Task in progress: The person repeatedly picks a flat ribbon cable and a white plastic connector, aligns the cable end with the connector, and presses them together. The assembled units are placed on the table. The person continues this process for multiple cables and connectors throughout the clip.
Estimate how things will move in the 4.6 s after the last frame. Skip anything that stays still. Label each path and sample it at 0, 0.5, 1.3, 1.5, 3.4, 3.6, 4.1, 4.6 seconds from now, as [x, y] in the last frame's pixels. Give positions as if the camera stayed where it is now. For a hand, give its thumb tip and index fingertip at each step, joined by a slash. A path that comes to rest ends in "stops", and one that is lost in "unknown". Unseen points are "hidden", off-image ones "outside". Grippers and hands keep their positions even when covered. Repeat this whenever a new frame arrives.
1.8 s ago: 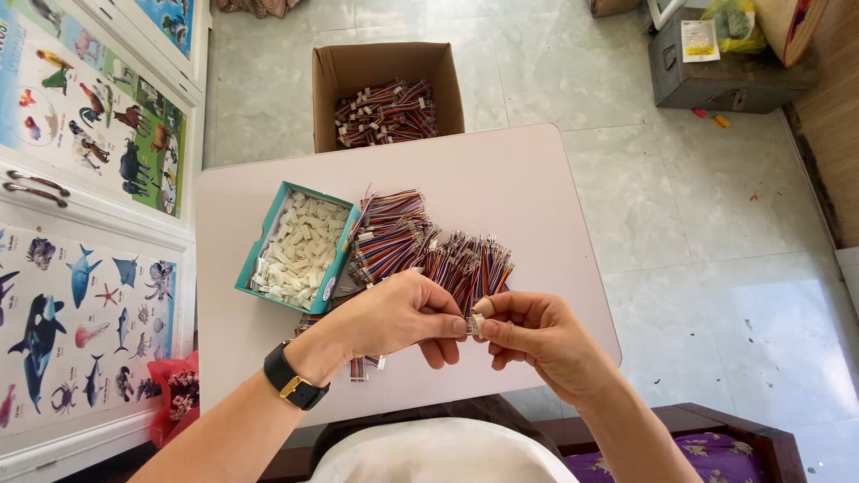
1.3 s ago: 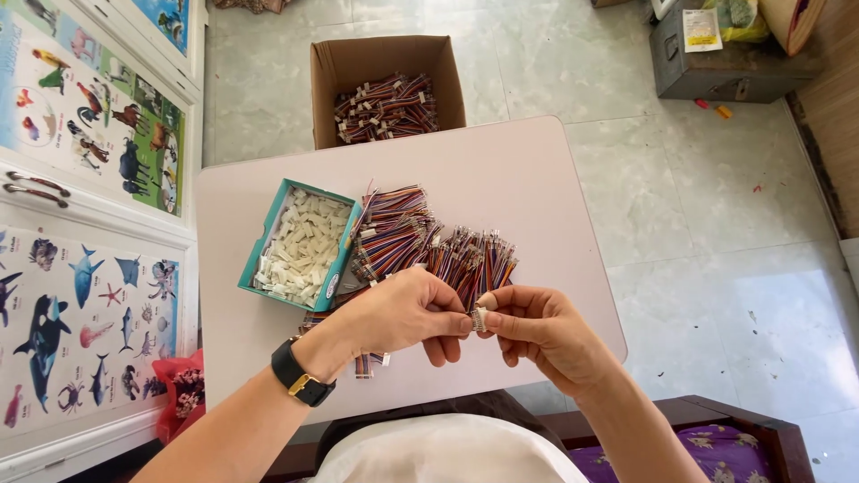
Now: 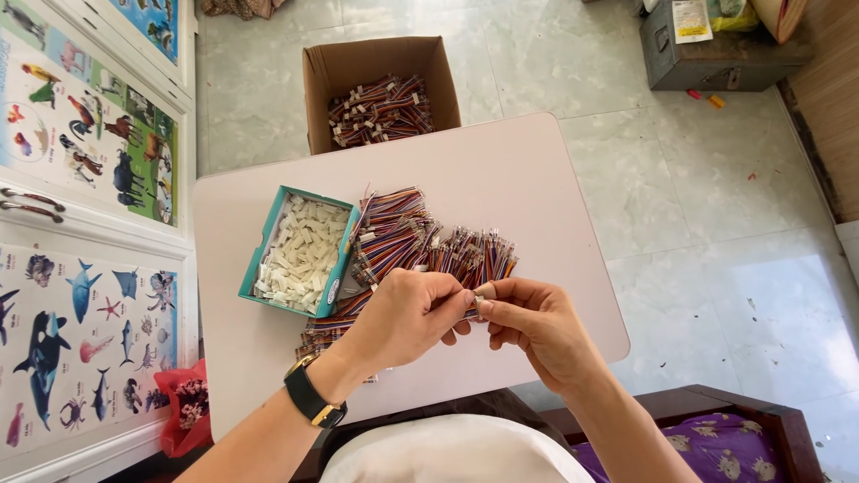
teal box of white connectors: [299, 251] [299, 251] [299, 251] [299, 251] [299, 251] [306, 264] [307, 272] [311, 266]
multicolored ribbon cable: [448, 319] [438, 320] [376, 339] [376, 341] hidden hidden hidden hidden
white plastic connector: [479, 305] [476, 313] [406, 337] [405, 340] hidden hidden hidden hidden
left hand: [474, 300]/[467, 327] [467, 322]/[461, 342] [378, 347]/[368, 312] [383, 380]/[370, 301] [270, 214]/[257, 202] [271, 264]/[273, 265] [267, 276]/[277, 290] [263, 269]/[275, 296]
right hand: [482, 303]/[479, 297] [480, 316]/[473, 304] [431, 362]/[429, 367] [427, 362]/[427, 363] [423, 352]/[413, 352] [316, 262]/[317, 268] [289, 314]/[305, 305] [273, 283]/[295, 290]

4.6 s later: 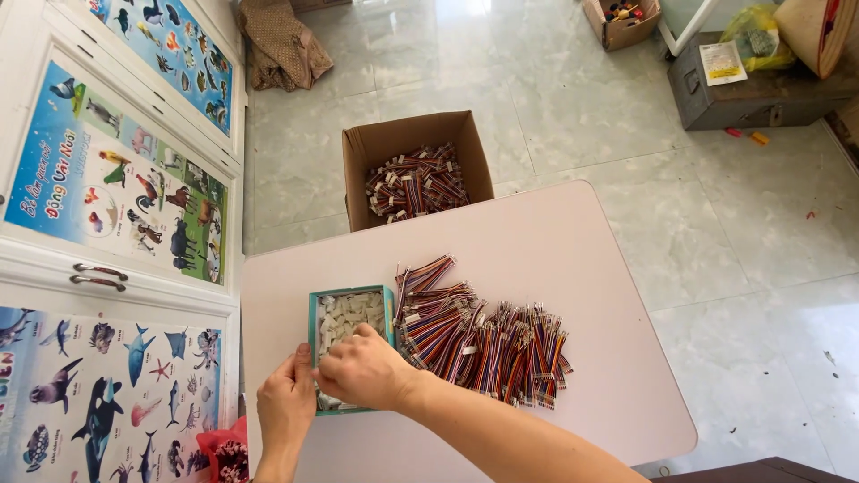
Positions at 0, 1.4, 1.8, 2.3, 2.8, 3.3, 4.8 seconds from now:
pile of multicolored ribbon cables: [479, 339] [517, 348] [532, 368] [510, 377] stops
handful of white connectors: [344, 374] [579, 387] [560, 383] [571, 408] [520, 437] [532, 431] [577, 428]
multicolored ribbon cable: hidden hidden hidden [468, 366] [476, 364] [485, 360] [510, 453]
left hand: [306, 349]/[316, 372] [503, 325]/[479, 264] [516, 292]/[509, 282] [465, 392]/[453, 400] [489, 394]/[493, 378] [510, 390]/[518, 378] [541, 429]/[553, 429]
right hand: [318, 371]/[339, 376] [570, 351]/[554, 355] [553, 347]/[537, 348] [549, 372]/[531, 361] [487, 402]/[479, 412] [507, 403]/[510, 417] [543, 385]/[521, 399]

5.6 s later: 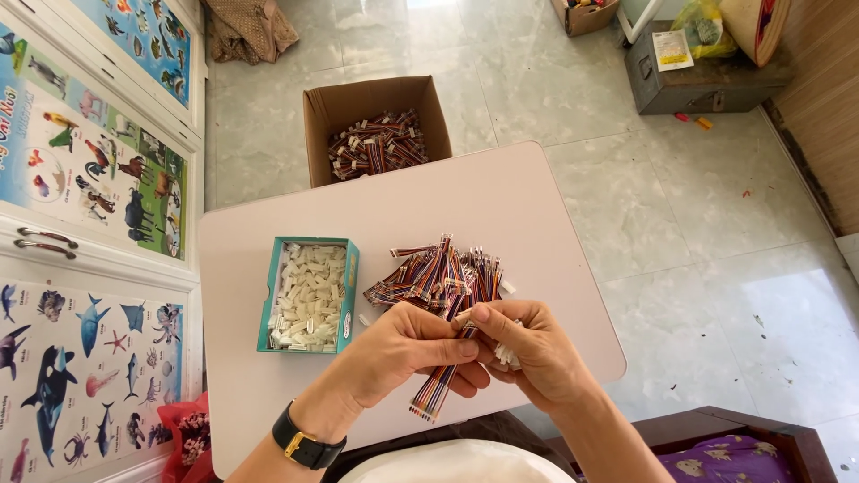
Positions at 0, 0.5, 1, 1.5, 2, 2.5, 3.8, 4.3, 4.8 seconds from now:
multicolored ribbon cable: [442, 376] [433, 380] [435, 363] [433, 362] [433, 374] [432, 362] [411, 363] [423, 351] [422, 355]
white plastic connector: hidden hidden hidden hidden [468, 322] [470, 340] [463, 345] [462, 341] [462, 335]
left hand: [472, 346]/[482, 355] [463, 345]/[478, 355] [460, 330]/[471, 345] [462, 333]/[472, 338] [463, 355]/[475, 360] [464, 362]/[473, 368] [455, 361]/[446, 375] [454, 351]/[444, 369] [454, 345]/[442, 367]
right hand: [481, 311]/[464, 327] [474, 323]/[456, 333] [489, 314]/[477, 338] [476, 307]/[461, 330] [477, 324]/[464, 326] [474, 335]/[469, 345] [476, 342]/[470, 336] [467, 344]/[462, 338] [468, 337]/[462, 329]

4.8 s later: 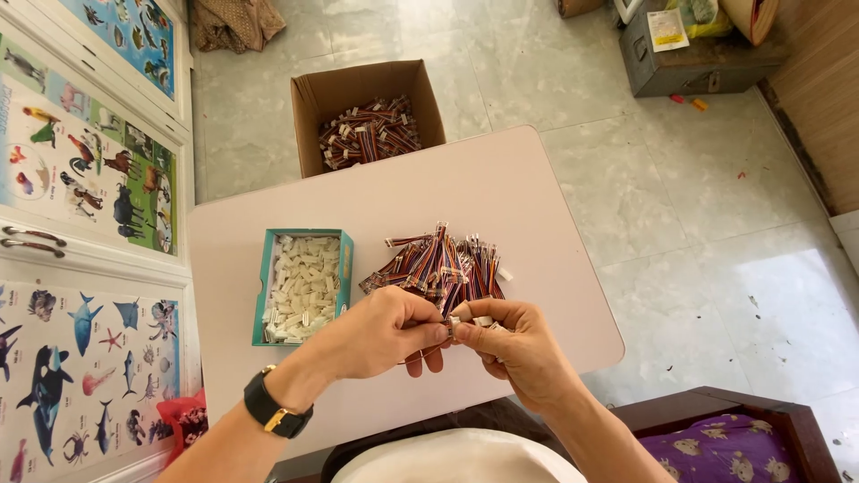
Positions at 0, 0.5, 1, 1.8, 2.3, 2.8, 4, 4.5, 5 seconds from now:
handful of white connectors: [494, 333] [488, 329] [482, 330] [506, 313] [495, 321] [513, 315] [501, 275] [496, 279] [488, 293]
multicolored ribbon cable: [413, 349] [412, 346] [407, 345] [436, 289] [423, 294] [362, 368] [346, 378] stops
white plastic connector: [454, 327] [451, 330] [446, 330] [471, 285] [456, 291] [394, 368] [385, 370] stops
multicolored ribbon cable: hidden hidden hidden hidden hidden hidden [438, 289] [433, 285] [417, 308]
left hand: [445, 337]/[434, 360] [444, 342]/[437, 365] [439, 338]/[435, 362] [456, 299]/[449, 295] [455, 307]/[444, 306] [410, 315]/[397, 318] [468, 264]/[473, 272] [459, 255]/[465, 259] [447, 288]/[457, 293]
right hand: [460, 329]/[455, 321] [458, 335]/[453, 327] [448, 337]/[450, 330] [478, 287]/[475, 282] [465, 294]/[464, 291] [497, 268]/[483, 273] [468, 246]/[465, 253] [474, 231]/[471, 243] [475, 265]/[444, 256]

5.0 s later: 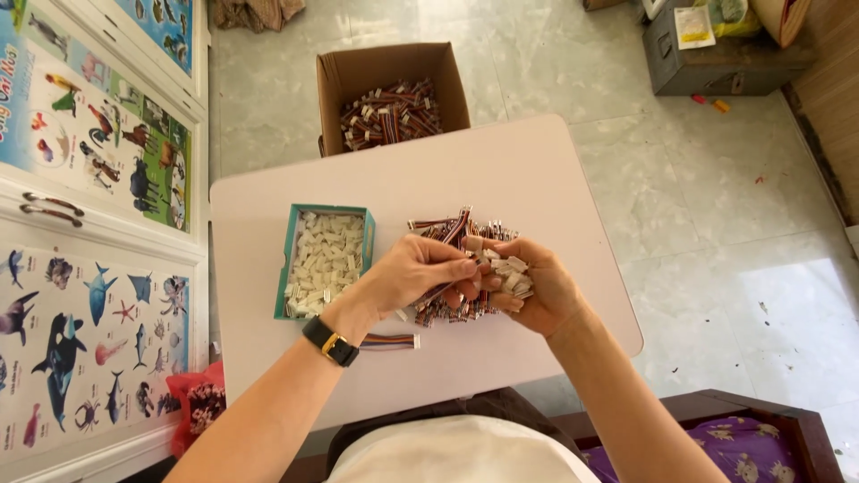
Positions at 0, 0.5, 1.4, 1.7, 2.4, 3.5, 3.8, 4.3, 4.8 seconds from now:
handful of white connectors: [510, 275] [510, 288] [524, 289] [525, 290] [524, 292] [525, 290] stops
white plastic connector: hidden [475, 260] [480, 274] stops
left hand: [472, 267]/[481, 273] [466, 269]/[473, 276] [467, 284]/[468, 289] [467, 283]/[466, 293] [468, 283]/[468, 292] [466, 283]/[470, 287] [465, 284]/[466, 289] [464, 284]/[467, 289] [470, 291]/[472, 293]
right hand: [499, 246]/[467, 237] [481, 264]/[470, 258] [496, 271]/[484, 261] [496, 273]/[486, 260] [496, 272]/[486, 261] [495, 272]/[488, 260] [495, 273]/[488, 263] [493, 273]/[487, 264] [487, 275]/[486, 274]

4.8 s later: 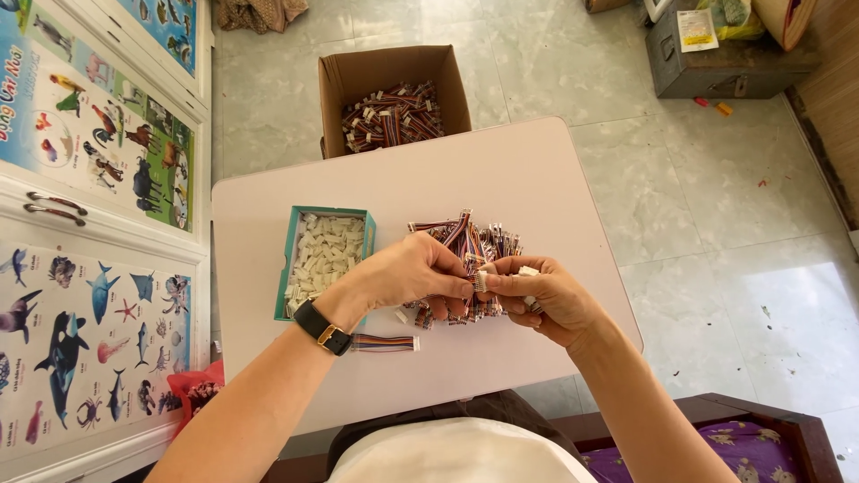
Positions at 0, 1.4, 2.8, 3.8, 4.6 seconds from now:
handful of white connectors: [529, 287] [526, 286] [527, 292] [540, 306] [526, 320]
multicolored ribbon cable: [436, 295] [436, 291] [381, 333] stops
white plastic connector: [481, 282] [483, 275] [417, 334] hidden hidden
multicolored ribbon cable: hidden hidden hidden [487, 322] [485, 253]
left hand: [473, 293]/[475, 295] [467, 284]/[473, 307] [449, 248]/[447, 254] [476, 338]/[469, 346] [488, 277]/[494, 272]
right hand: [490, 277]/[489, 275] [487, 281]/[489, 273] [507, 246]/[496, 248] [518, 272]/[513, 304] [505, 283]/[493, 304]

